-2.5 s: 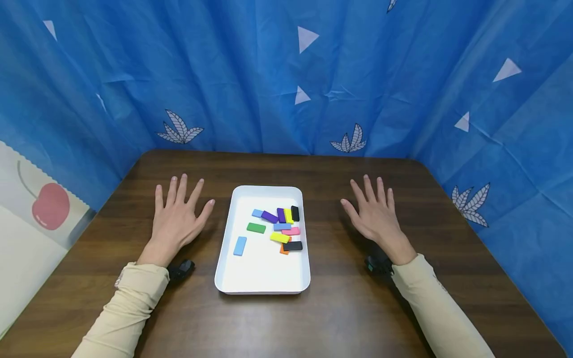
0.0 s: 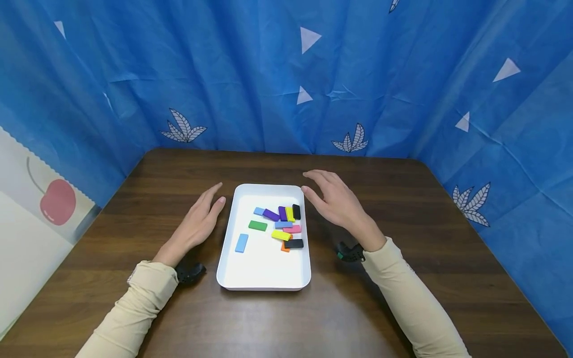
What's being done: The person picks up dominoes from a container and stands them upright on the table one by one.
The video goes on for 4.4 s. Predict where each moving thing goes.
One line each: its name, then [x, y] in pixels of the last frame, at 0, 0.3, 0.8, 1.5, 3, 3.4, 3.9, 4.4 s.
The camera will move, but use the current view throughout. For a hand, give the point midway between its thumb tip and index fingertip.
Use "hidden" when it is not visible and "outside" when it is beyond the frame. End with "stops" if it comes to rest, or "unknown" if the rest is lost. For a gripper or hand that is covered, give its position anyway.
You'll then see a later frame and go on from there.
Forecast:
right hand: [303, 183] [294, 192] [284, 209] [278, 224] [275, 238] [273, 235] [273, 231] [275, 229]

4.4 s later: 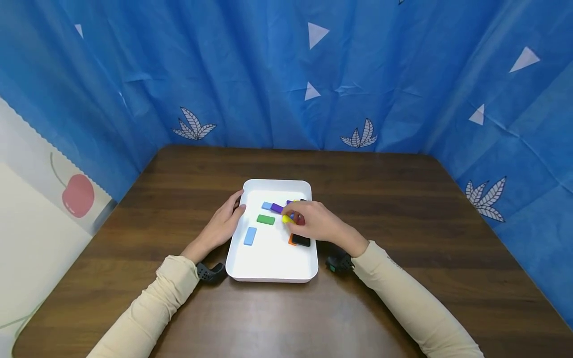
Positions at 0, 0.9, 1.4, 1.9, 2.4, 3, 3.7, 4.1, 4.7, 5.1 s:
yellow domino: [287, 219] [294, 200] [306, 192] [314, 187] [322, 184] [331, 183] stops
right hand: [283, 223] [293, 203] [305, 192] [314, 185] [322, 182] [330, 182] stops

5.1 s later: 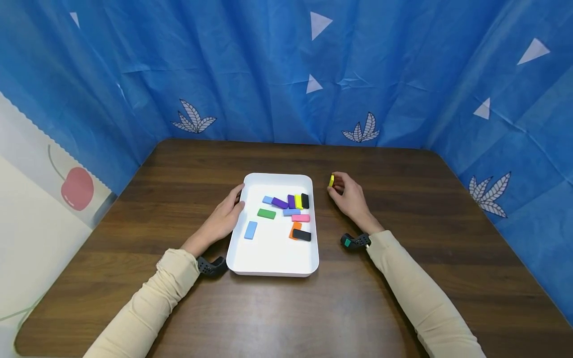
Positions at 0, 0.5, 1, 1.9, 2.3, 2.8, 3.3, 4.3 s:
right hand: [331, 180] [332, 171] [314, 174] [282, 202] [276, 203] [279, 204] [279, 208] [279, 211]

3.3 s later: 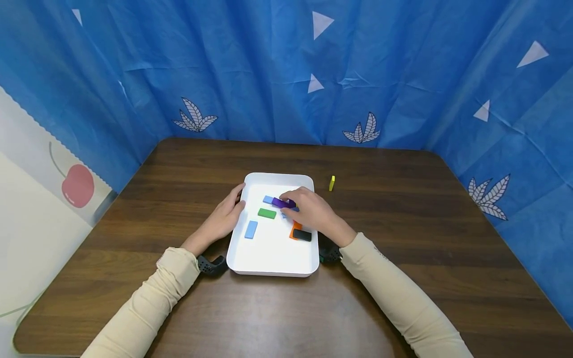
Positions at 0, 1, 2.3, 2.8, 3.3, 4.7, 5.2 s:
purple domino: [279, 203] [282, 208] [284, 203] [286, 197] [291, 190] [322, 168] [333, 165]
right hand: [280, 207] [280, 211] [283, 207] [281, 200] [288, 194] [320, 172] [331, 167]

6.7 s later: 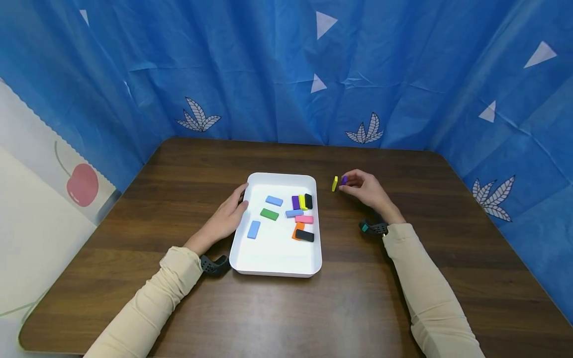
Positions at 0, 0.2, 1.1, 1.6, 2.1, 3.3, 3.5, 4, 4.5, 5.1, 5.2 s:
right hand: [343, 184] [342, 186] [341, 187] [340, 187] [343, 175] [304, 189] [299, 197] [289, 211] stops

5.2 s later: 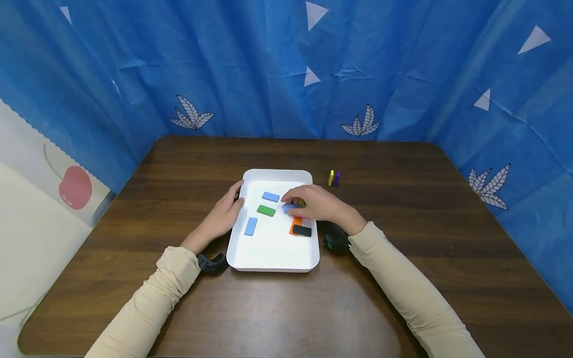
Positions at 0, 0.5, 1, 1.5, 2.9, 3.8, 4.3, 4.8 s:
light blue domino: [290, 208] [291, 206] [290, 203] [296, 194] [316, 178] [331, 172] [341, 168] [349, 168]
right hand: [284, 210] [285, 208] [288, 203] [295, 194] [316, 176] [331, 169] [341, 163] [349, 164]

